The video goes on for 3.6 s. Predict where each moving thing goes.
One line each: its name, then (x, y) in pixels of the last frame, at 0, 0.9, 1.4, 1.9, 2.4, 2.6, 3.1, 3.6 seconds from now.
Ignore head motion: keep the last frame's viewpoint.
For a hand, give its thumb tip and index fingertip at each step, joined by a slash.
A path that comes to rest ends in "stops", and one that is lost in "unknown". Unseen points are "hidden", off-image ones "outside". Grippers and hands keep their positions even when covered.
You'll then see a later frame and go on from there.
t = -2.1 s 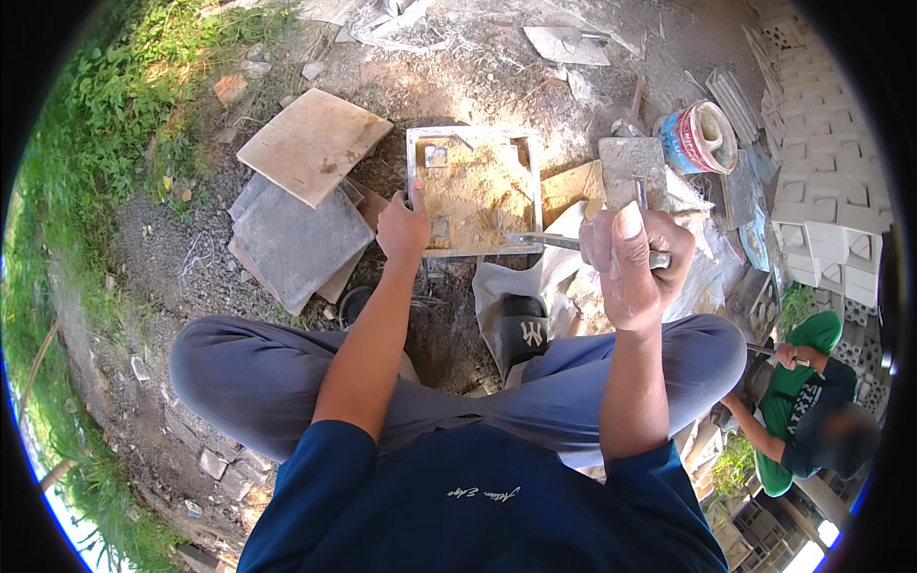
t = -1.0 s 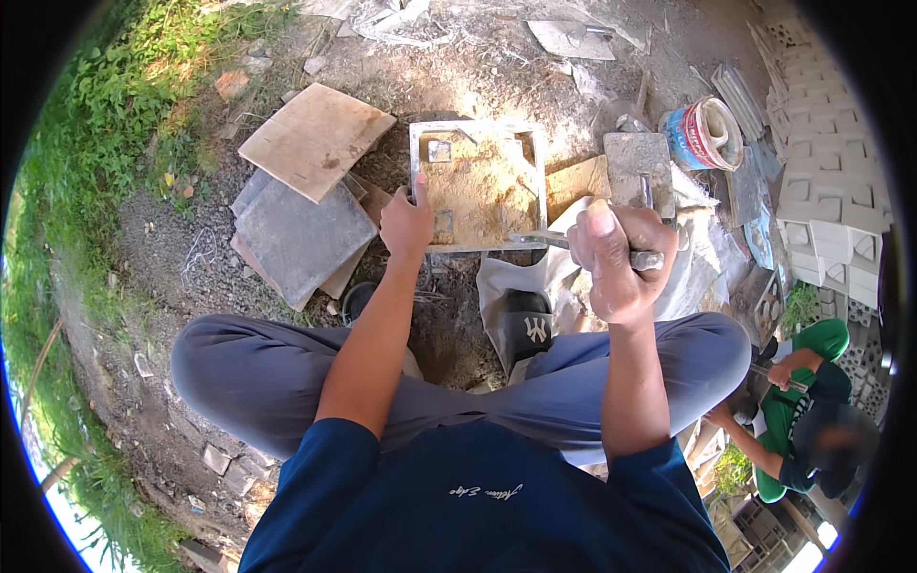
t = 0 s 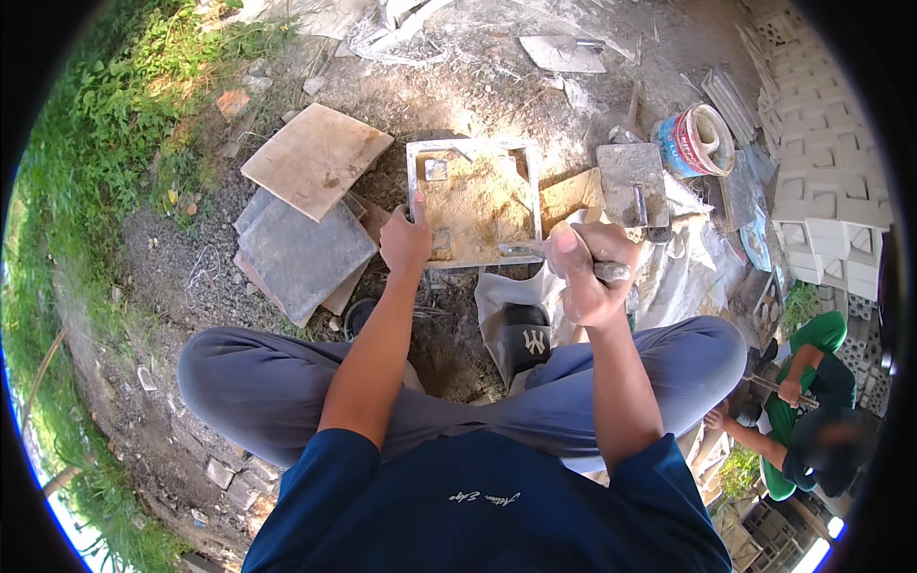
right hand: (551, 225)/(576, 268) (544, 218)/(565, 261) (558, 212)/(575, 260) (550, 216)/(563, 257) (558, 195)/(573, 244) (560, 203)/(570, 247) (585, 222)/(584, 262) (577, 216)/(579, 256)

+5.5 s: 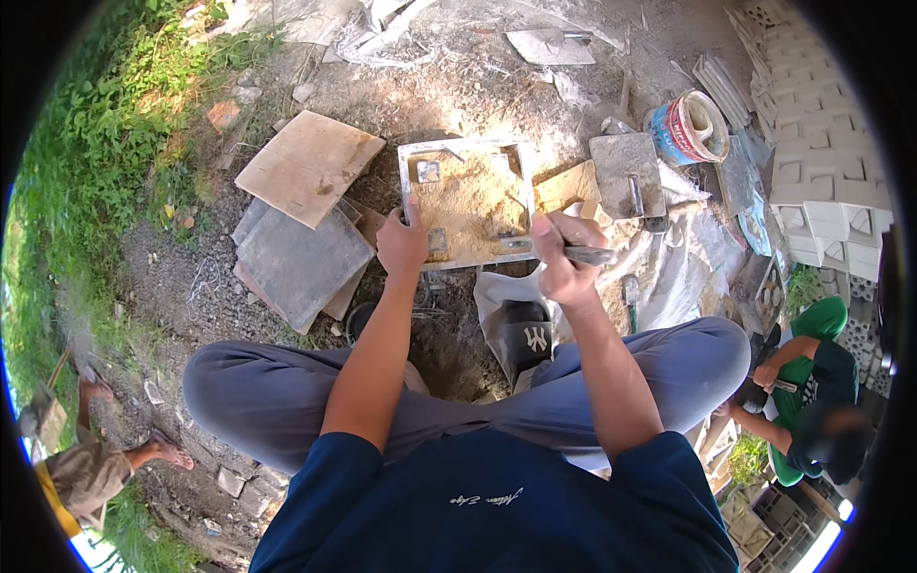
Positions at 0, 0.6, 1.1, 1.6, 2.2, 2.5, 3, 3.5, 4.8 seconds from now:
right hand: (539, 214)/(557, 251) (574, 185)/(581, 235) (528, 163)/(536, 205) (517, 109)/(526, 153) (543, 87)/(545, 136) (611, 99)/(595, 155) (544, 135)/(541, 174) (565, 126)/(556, 173) (604, 194)/(581, 228)

